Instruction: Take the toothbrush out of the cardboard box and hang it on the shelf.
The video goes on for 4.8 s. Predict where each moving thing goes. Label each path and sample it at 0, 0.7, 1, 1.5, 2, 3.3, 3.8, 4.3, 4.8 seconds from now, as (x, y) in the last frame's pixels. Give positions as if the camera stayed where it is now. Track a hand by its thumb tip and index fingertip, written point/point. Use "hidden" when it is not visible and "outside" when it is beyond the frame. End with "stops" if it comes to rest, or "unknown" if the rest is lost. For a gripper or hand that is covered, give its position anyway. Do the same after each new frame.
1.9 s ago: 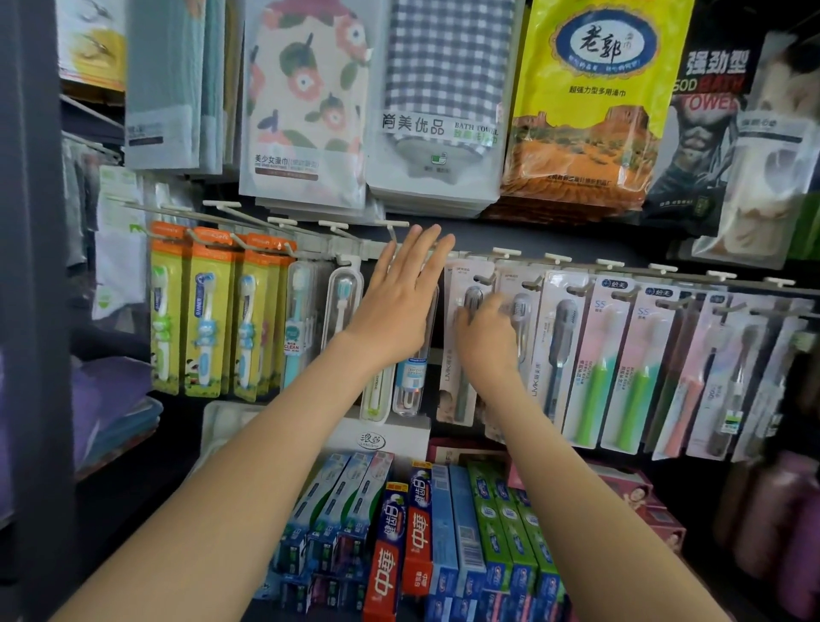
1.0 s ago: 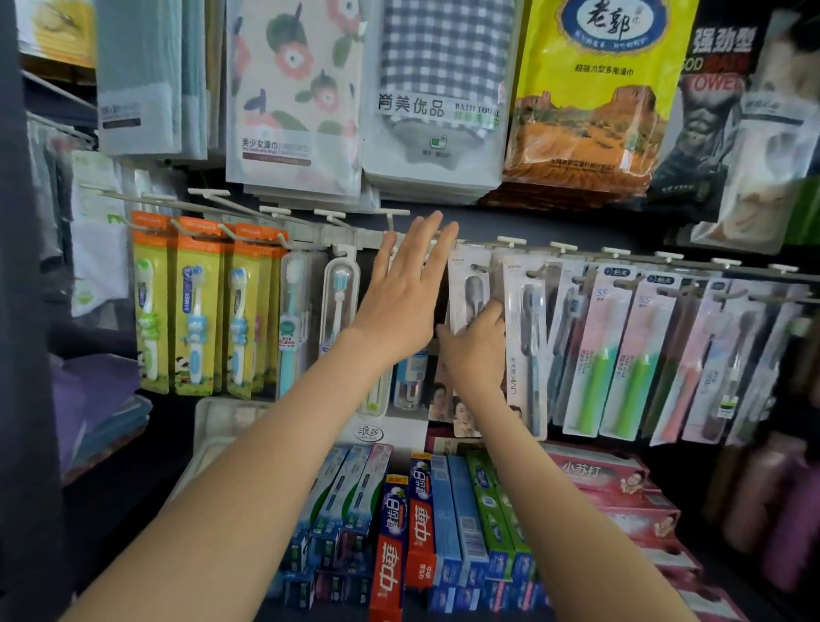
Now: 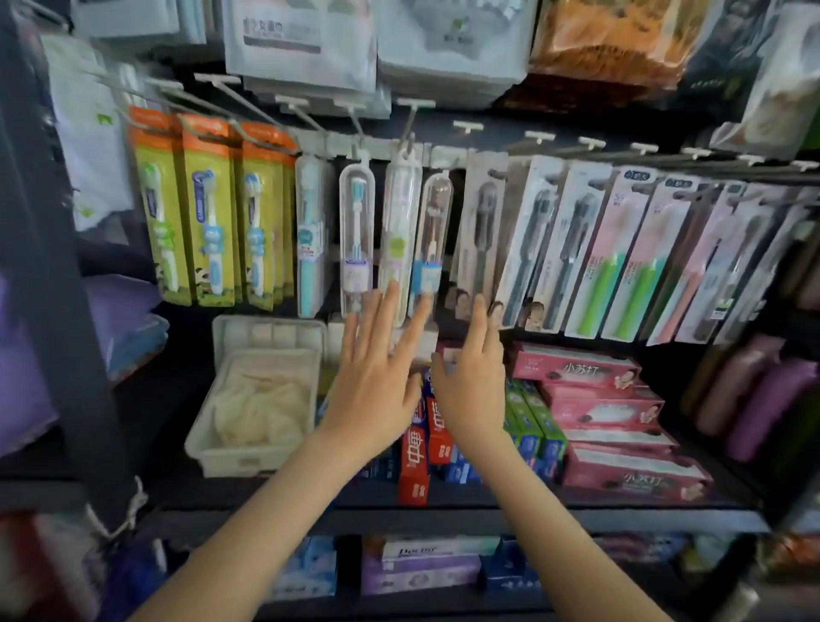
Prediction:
kids' toothbrush on yellow card: hidden hidden hidden hidden outside (217, 377) (238, 247) (257, 201) (272, 218)
pink kids' toothbrush on yellow card: hidden outside outside outside outside (172, 444) (66, 205) (74, 168) (82, 176)
brown toothbrush on white card: hidden outside outside outside outside (105, 416) outside outside outside
left hand: (415, 374)/(422, 295) outside outside outside outside (158, 434)/(177, 413) (41, 219)/(33, 205) (37, 162)/(29, 136) (49, 170)/(37, 141)
right hand: (437, 352)/(481, 294) outside outside outside outside (187, 459)/(201, 413) (222, 276)/(254, 224) (237, 220)/(265, 183) (241, 224)/(283, 201)

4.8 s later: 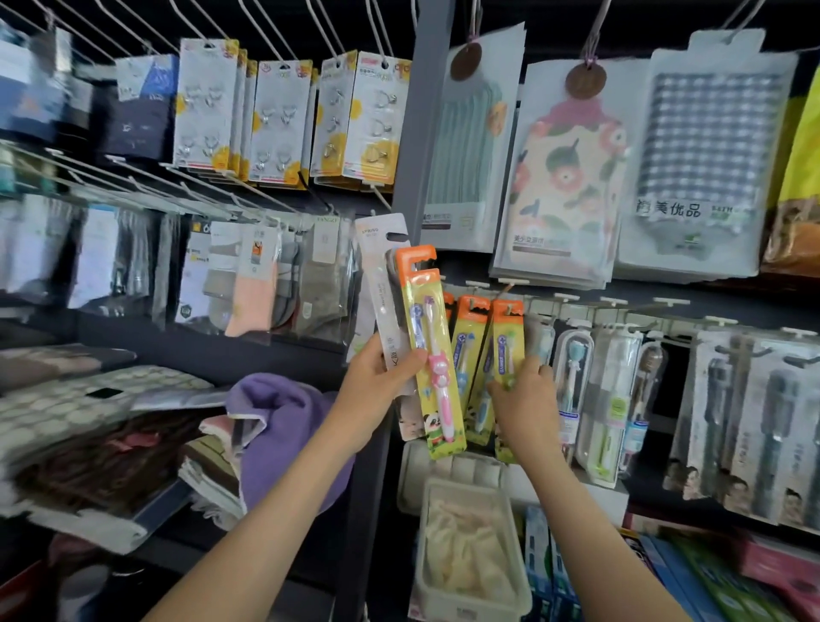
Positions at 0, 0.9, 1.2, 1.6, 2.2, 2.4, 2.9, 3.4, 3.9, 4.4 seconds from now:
kids' toothbrush on yellow card: (507, 376) (495, 382) (490, 384) (490, 384) hidden hidden hidden hidden hidden hidden
pink kids' toothbrush on yellow card: (433, 353) (481, 386) (522, 401) (521, 380) (494, 379) (499, 376) stops
brown toothbrush on white card: (389, 323) (444, 336) (410, 319) (405, 325) (418, 353) (427, 368) (638, 466) outside outside (751, 434)
left hand: (423, 351)/(424, 334) (462, 379)/(462, 353) (434, 354)/(428, 342) (426, 356)/(422, 343) (435, 388)/(432, 369) (447, 402)/(443, 381) (659, 505)/(648, 447) (804, 448)/(744, 364) (773, 455)/(757, 371) (754, 459)/(742, 386)
right hand: (490, 381)/(521, 364) (476, 351)/(483, 351) (503, 376)/(520, 363) (503, 352)/(517, 352) (488, 371)/(520, 350) (490, 388)/(526, 365) (617, 437)/(663, 403) (795, 420)/outside (790, 442)/(819, 373) (736, 406)/(778, 367)

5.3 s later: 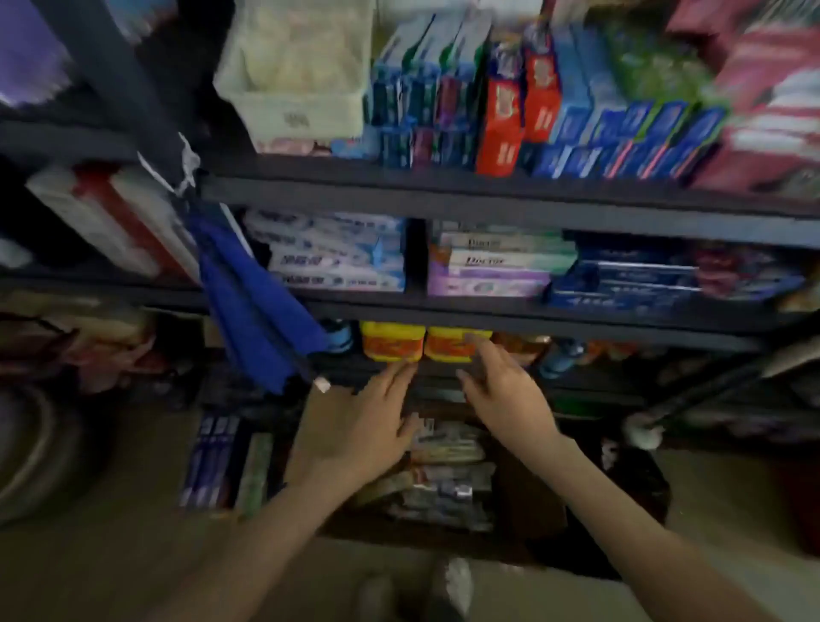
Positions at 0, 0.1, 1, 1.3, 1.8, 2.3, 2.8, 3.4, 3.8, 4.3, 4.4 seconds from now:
green kids' toothbrush on yellow card: (448, 453) (448, 453) (448, 453) (448, 453) (448, 457) (447, 475) (419, 383) outside outside outside outside
orange kids' toothbrush on yellow card: (388, 486) (388, 486) (388, 486) (399, 478) (392, 470) (406, 470) (387, 369) outside outside outside outside
left hand: (421, 402)/(413, 351) (388, 443)/(382, 402) (354, 482)/(352, 464) (396, 485)/(393, 447) (390, 479)/(382, 466) (418, 476)/(405, 472) (421, 393)/(417, 383) outside outside outside outside
right hand: (458, 374)/(463, 331) (449, 424)/(453, 389) (414, 496)/(405, 476) (416, 481)/(408, 462) (445, 478)/(460, 442) (458, 486)/(458, 464) (421, 431)/(430, 389) outside outside outside outside

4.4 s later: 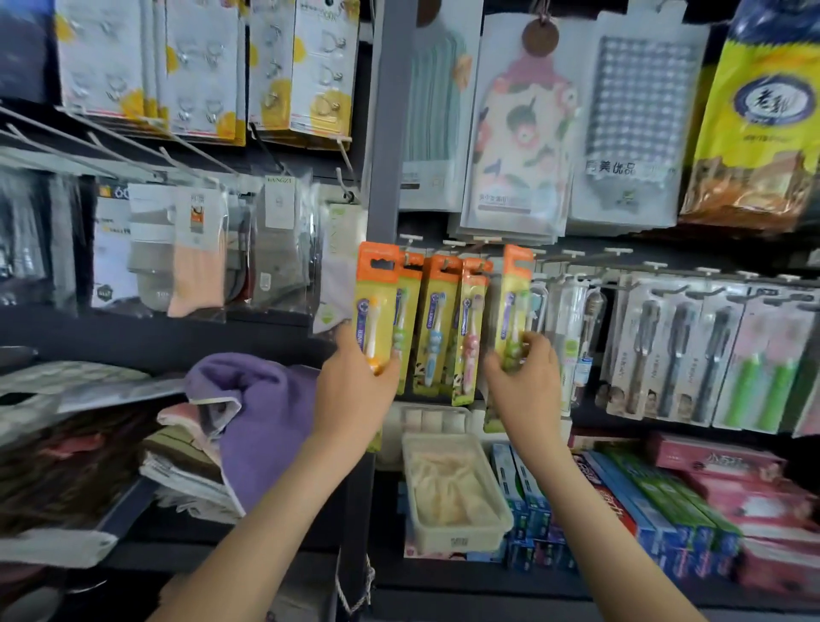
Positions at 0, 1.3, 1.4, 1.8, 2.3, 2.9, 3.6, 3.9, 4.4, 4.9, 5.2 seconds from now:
green kids' toothbrush on yellow card: (510, 333) (546, 361) (548, 362) (538, 350) (484, 332) (468, 324) (450, 327) (434, 312) (434, 316) stops
orange kids' toothbrush on yellow card: (374, 340) (466, 283) (465, 283) (470, 292) (399, 326) (357, 326) (353, 331) stops
left hand: (393, 345)/(361, 332) (494, 282)/(472, 273) (492, 281)/(468, 273) (493, 291)/(476, 277) (415, 329)/(389, 337) (377, 319)/(346, 322) stops
right hand: (489, 346)/(519, 331) (528, 371)/(546, 340) (529, 372)/(546, 342) (522, 368)/(540, 335) (466, 353)/(487, 311) (456, 342)/(478, 306) (441, 348)/(459, 304) (424, 330)/(449, 289) (422, 327)/(441, 281) (424, 330)/(446, 290) (411, 331)/(439, 300)

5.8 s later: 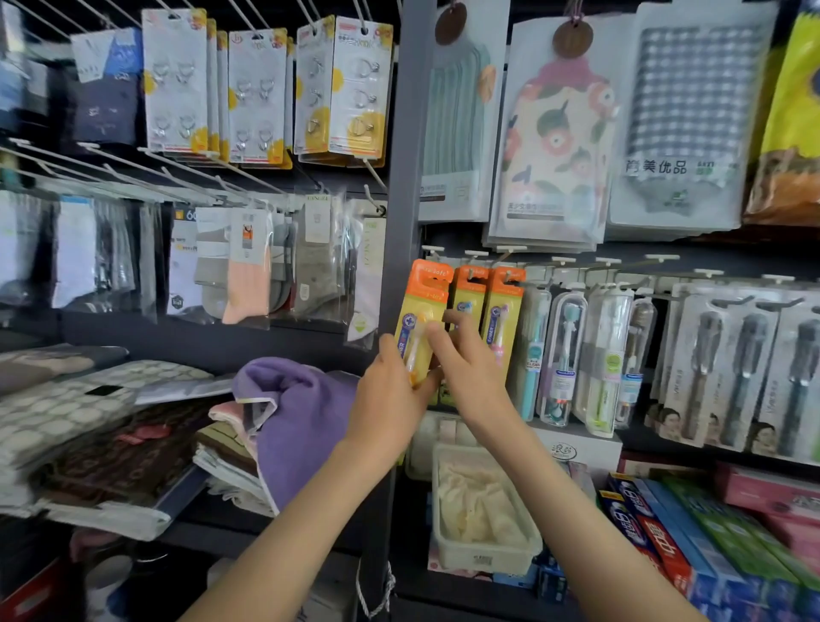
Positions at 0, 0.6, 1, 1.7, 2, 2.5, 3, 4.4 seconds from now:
orange kids' toothbrush on yellow card: (414, 346) (456, 332) (476, 345) (446, 331) (433, 330) (424, 340) stops
left hand: (438, 362)/(405, 351) (454, 388)/(426, 365) (452, 371)/(427, 327) (414, 344)/(411, 292) (414, 344)/(413, 294) (485, 586)/(473, 526) outside outside
right hand: (428, 322)/(431, 313) (463, 306)/(465, 304) (461, 325)/(492, 299) (430, 319)/(445, 306) (417, 326)/(441, 315) (498, 575)/(512, 533) outside outside

